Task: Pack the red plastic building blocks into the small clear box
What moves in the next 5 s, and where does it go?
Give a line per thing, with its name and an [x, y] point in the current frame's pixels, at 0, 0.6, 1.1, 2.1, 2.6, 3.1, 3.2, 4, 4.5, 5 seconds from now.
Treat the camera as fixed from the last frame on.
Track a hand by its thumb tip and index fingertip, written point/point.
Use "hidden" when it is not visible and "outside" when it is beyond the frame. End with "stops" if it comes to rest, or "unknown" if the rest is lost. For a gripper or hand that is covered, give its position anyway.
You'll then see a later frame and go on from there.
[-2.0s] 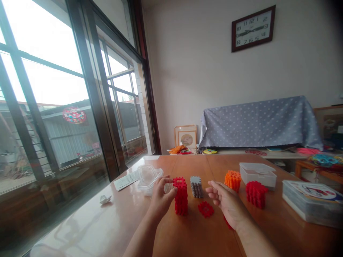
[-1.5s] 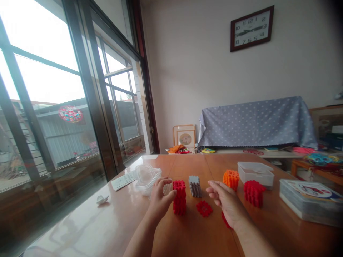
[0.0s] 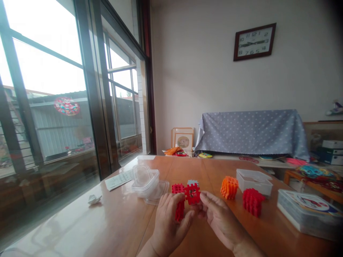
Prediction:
flat red building block: [192, 193] [188, 199] [189, 197] [178, 186] stops
flat red building block: [235, 230] [235, 230] [235, 230] [235, 230] [235, 230] [235, 230] [235, 230] [224, 215] [217, 202] [208, 194]
left hand: [190, 212]/[186, 199] [188, 213]/[185, 191] [184, 208]/[181, 188] [173, 192]/[170, 182] [222, 240]/[223, 231] [230, 239]/[227, 236] [229, 237]/[226, 236] [217, 211]/[216, 220] [210, 199]/[208, 196] [207, 204]/[202, 187]
right hand: [203, 193]/[195, 197] [198, 199]/[193, 206] [197, 200]/[198, 211] [215, 186]/[210, 187] [239, 179]/[236, 185] [233, 180]/[229, 186] [233, 180]/[229, 185] unknown

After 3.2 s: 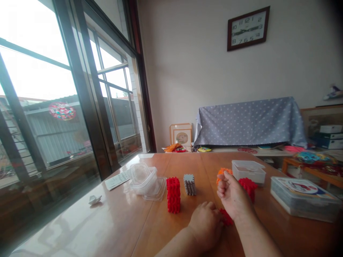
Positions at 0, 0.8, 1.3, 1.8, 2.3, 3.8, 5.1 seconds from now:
flat red building block: [227, 217] [213, 207] [206, 194] [199, 187] [171, 178] stops
left hand: [222, 225]/[220, 225] [210, 202]/[210, 211] [202, 191]/[201, 189] [199, 197]/[194, 181] [171, 183]/[168, 176] [150, 186]/[150, 185] unknown

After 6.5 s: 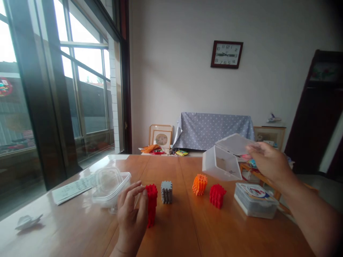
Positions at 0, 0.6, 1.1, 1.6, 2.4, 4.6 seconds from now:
small clear box with hinged lid: [224, 161] [189, 217] [183, 214] [184, 212] [182, 216] [182, 216]
left hand: [145, 194]/[145, 190] [141, 193]/[142, 190] [145, 195]/[146, 192] [174, 220]/[178, 220] [159, 201]/[161, 205] unknown
right hand: [248, 147]/[247, 147] [200, 178]/[200, 178] [191, 173]/[193, 178] [189, 171]/[187, 175] [196, 174]/[196, 175] [176, 192]/[174, 187]

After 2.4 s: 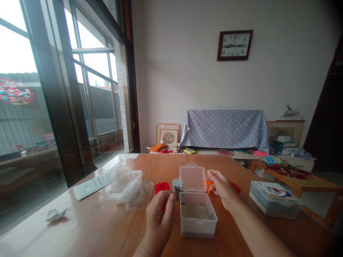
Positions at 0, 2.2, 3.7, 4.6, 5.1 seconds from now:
flat red building block: [162, 186] [162, 186] [189, 201] [188, 211] [186, 211]
right hand: [209, 171]/[208, 173] [190, 190]/[187, 184] [194, 209]/[190, 201] [195, 211]/[188, 211] [189, 209]/[187, 215]

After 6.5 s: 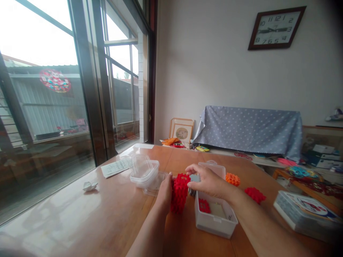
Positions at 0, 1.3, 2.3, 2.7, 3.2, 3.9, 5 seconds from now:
flat red building block: hidden [180, 182] [180, 182] [180, 182] [180, 182] [186, 178] [217, 206]
flat red building block: [183, 178] [204, 205] stops
left hand: [173, 173]/[179, 182] [174, 171]/[178, 184] [173, 172]/[177, 179] [175, 166]/[173, 168] [183, 193]/[187, 177] [187, 187]/[192, 176] [220, 215]/[217, 206]
right hand: [191, 184]/[187, 173] [207, 204]/[202, 208] [230, 196]/[228, 204] [227, 199]/[223, 200] [225, 200]/[221, 201] [226, 201]/[221, 202] [227, 201]/[223, 201]

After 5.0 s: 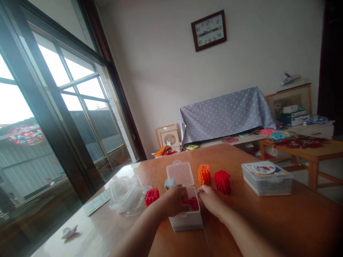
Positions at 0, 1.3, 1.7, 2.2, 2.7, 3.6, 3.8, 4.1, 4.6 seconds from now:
flat red building block: [152, 193] [152, 193] [152, 194] [158, 187] [186, 200] [179, 205] stops
left hand: [189, 211]/[187, 203] [147, 199]/[153, 185] [146, 203]/[153, 188] [155, 195]/[158, 185] [188, 210]/[189, 198] [179, 196]/[186, 195] [160, 190]/[167, 184] [148, 203]/[153, 189] [156, 200]/[159, 188]

